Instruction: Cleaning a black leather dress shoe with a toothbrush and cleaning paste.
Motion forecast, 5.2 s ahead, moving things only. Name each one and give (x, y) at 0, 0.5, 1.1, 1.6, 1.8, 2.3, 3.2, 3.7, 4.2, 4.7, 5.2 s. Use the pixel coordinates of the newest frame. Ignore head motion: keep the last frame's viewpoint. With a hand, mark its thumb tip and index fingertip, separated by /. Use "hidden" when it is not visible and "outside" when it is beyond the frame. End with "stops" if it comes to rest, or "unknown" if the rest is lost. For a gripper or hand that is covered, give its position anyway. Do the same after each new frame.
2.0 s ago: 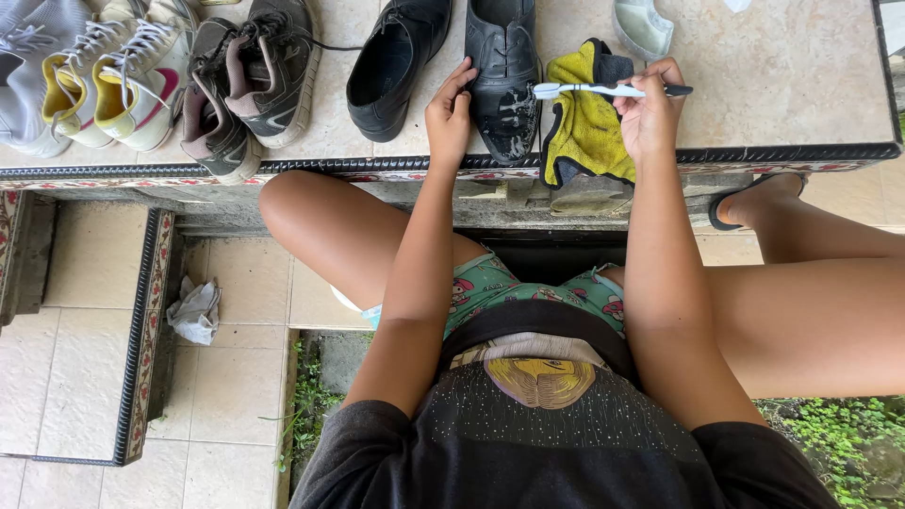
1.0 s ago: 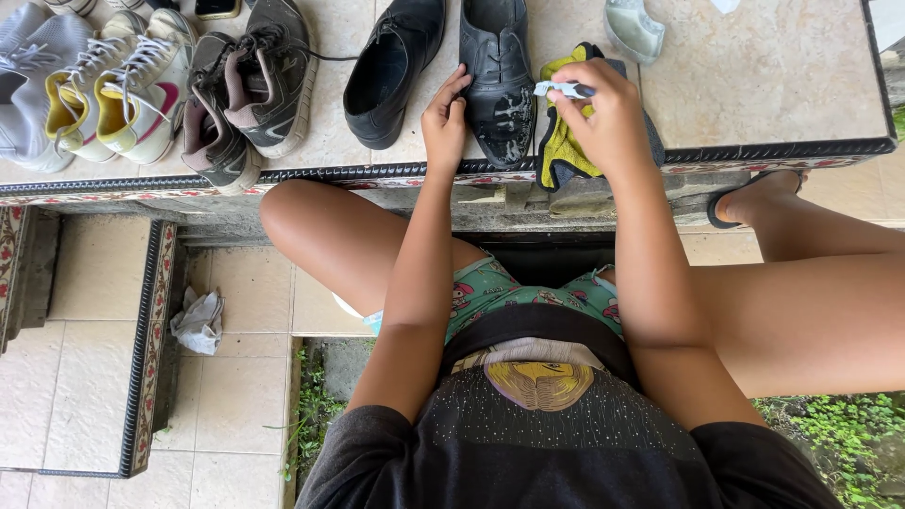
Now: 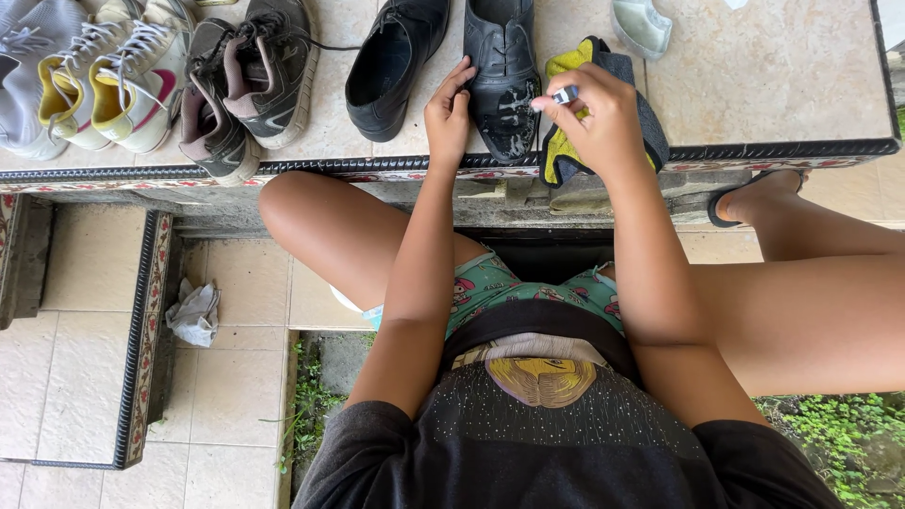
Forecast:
white and dark blue toothbrush: (560, 96) (538, 109) (525, 112) (529, 111) (528, 116) (526, 112) (613, 69) (635, 70) (602, 77) (574, 91) (610, 71)
right hand: (535, 100)/(551, 99) (516, 118)/(528, 112) (505, 121)/(515, 106) (509, 116)/(521, 111) (505, 121)/(520, 119) (503, 115)/(516, 114) (628, 65)/(646, 37) (646, 47)/(684, 55) (588, 56)/(610, 66) (557, 75)/(571, 84) (620, 47)/(615, 56)

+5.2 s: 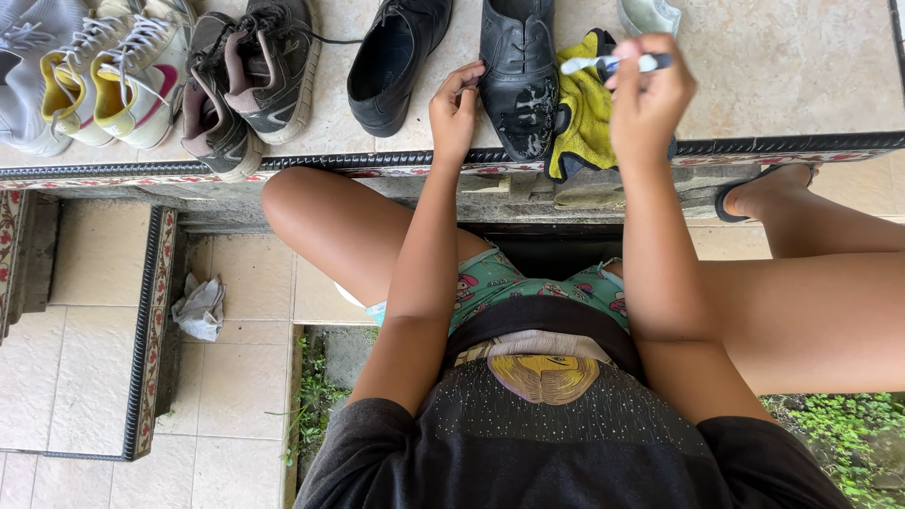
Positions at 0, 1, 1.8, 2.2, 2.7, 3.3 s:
white and dark blue toothbrush: (615, 64) (665, 57) stops
black leather dress shoe: (519, 73) (500, 57) (470, 64) (464, 67) (536, 68) (572, 82)
yellow and gray cloth: (594, 113) (594, 113) (530, 108) (549, 104) (501, 126) (501, 126)
left hand: (470, 90)/(482, 70) outside/(482, 4) outside/(427, 10) outside/(429, 4) (554, 0)/(530, 21) (593, 18)/(593, 15)
right hand: (625, 39)/(620, 48) (688, 65)/(676, 62) (538, 83)/(549, 84) (618, 89)/(633, 57) (599, 7)/outside (622, 16)/(585, 1)

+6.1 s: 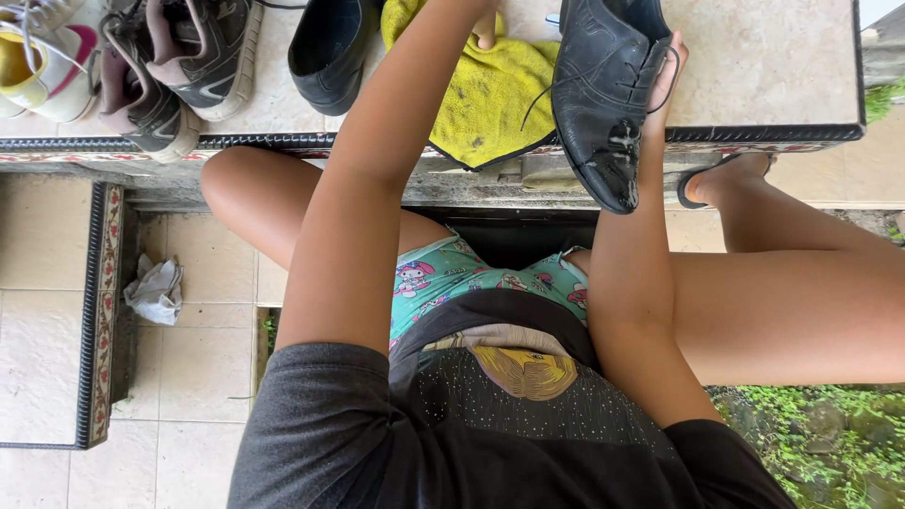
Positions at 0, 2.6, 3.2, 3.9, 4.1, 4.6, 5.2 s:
white and dark blue toothbrush: (664, 49) (664, 49) (664, 49) (654, 26) (665, 24) (689, 27) (681, 17)
black leather dress shoe: (608, 82) (577, 54) (512, 58) (500, 56) stops
yellow and gray cloth: (484, 85) (497, 85) (508, 72) stops
left hand: (288, 12)/(289, 4) (487, 1)/outside (452, 32)/(469, 31) (447, 69)/(451, 62) (448, 70)/(454, 67) (450, 72)/(456, 67) (445, 57)/(448, 46)
right hand: (676, 37)/(662, 50) (627, 4)/(602, 1) outside (669, 25)/(673, 28) (681, 28)/(690, 25) (698, 37)/(716, 27) (706, 31)/(715, 22)

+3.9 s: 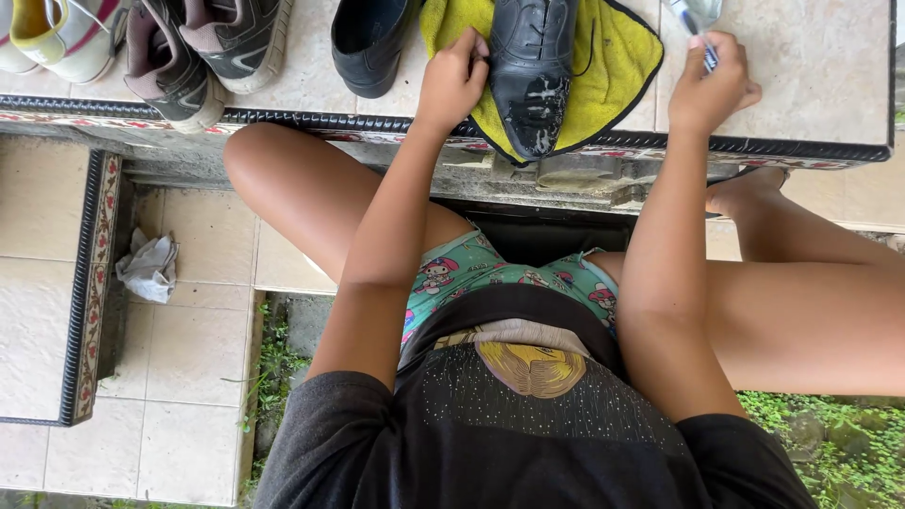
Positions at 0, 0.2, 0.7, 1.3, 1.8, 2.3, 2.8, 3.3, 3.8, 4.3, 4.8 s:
white and dark blue toothbrush: (696, 34) (706, 33) (732, 37) (723, 27) (722, 27) (732, 25) (646, 19) (591, 72) (584, 61) (586, 85) (590, 69)
left hand: (477, 64)/(482, 58) (478, 66)/(484, 63) (480, 67)/(487, 63) (477, 52)/(482, 42) (478, 53)/(483, 47) (461, 41)/(465, 26) (457, 39)/(464, 29) stops
right hand: (697, 36)/(700, 40) (709, 40)/(718, 37) (726, 50)/(745, 41) (734, 45)/(744, 36) (735, 48)/(756, 31) (742, 50)/(765, 32) (715, 22)/(731, 2) (623, 41)/(648, 31) (610, 45)/(636, 33) (611, 49)/(626, 31) (619, 37)/(636, 15)

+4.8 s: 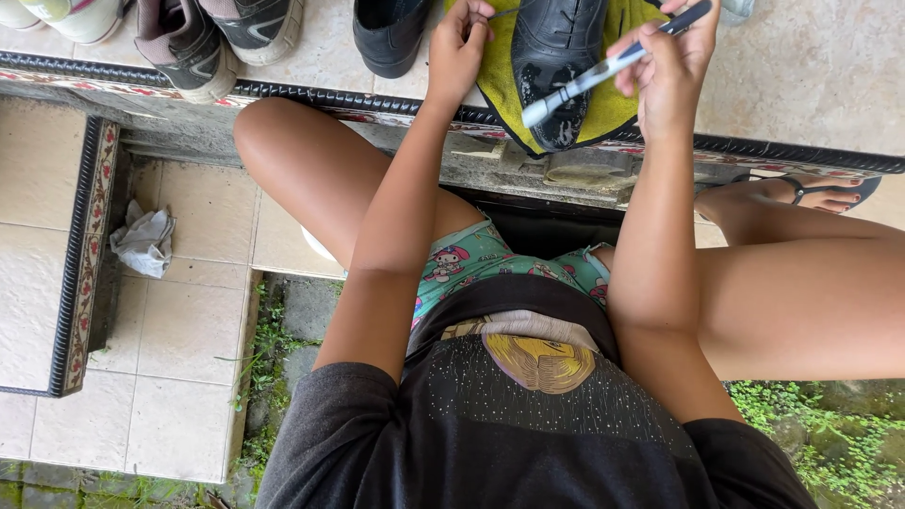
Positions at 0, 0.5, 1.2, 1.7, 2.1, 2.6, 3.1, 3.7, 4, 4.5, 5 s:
white and dark blue toothbrush: (617, 62) (601, 70) (589, 75) (584, 77) (588, 115) (594, 88) (594, 89) (592, 110) (703, 58) (713, 61) (702, 62)
left hand: (481, 25)/(492, 15) (479, 25)/(490, 15) (476, 34)/(486, 25) (466, 32)/(476, 16) (459, 40)/(464, 12) (456, 56)/(467, 41) (455, 58)/(467, 48) (456, 63)/(468, 51) (458, 62)/(469, 52) stops
right hand: (649, 31)/(669, 8) (636, 43)/(655, 19) (626, 52)/(638, 45) (619, 54)/(631, 48) (622, 88)/(628, 83) (636, 72)/(641, 64) (638, 78)/(637, 76) (635, 90)/(635, 91) (731, 81)/(737, 77) (725, 79)/(725, 78) (742, 83)/(738, 83)

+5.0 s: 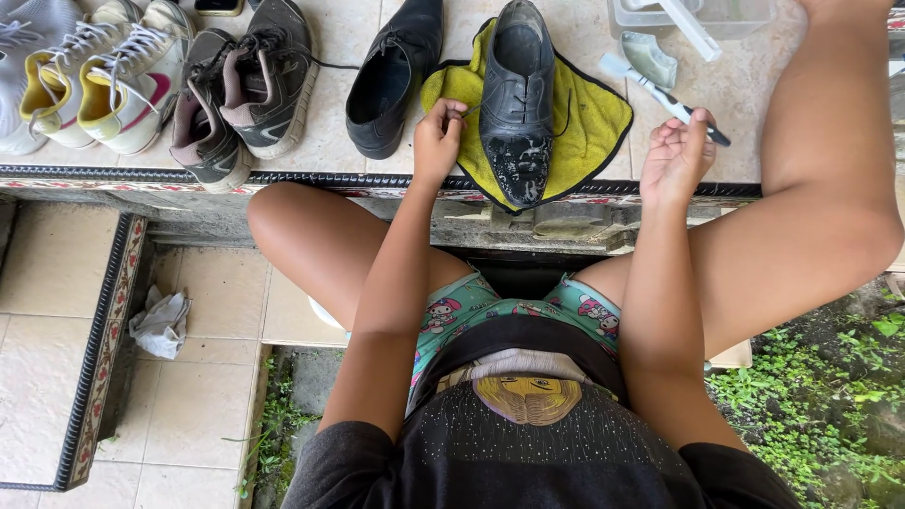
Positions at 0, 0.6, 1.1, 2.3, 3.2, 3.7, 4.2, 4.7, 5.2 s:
white and dark blue toothbrush: (665, 99) (580, 136) (573, 152) (556, 145) (576, 157) (594, 165) (596, 170) (592, 177) (597, 172)
right hand: (703, 112)/(699, 113) (609, 122)/(606, 124) (597, 132)/(595, 132) (578, 137)/(569, 138) (593, 144)/(586, 147) (617, 150)/(609, 151) (622, 157)/(610, 157) (620, 162)/(605, 159) (618, 150)/(610, 153)

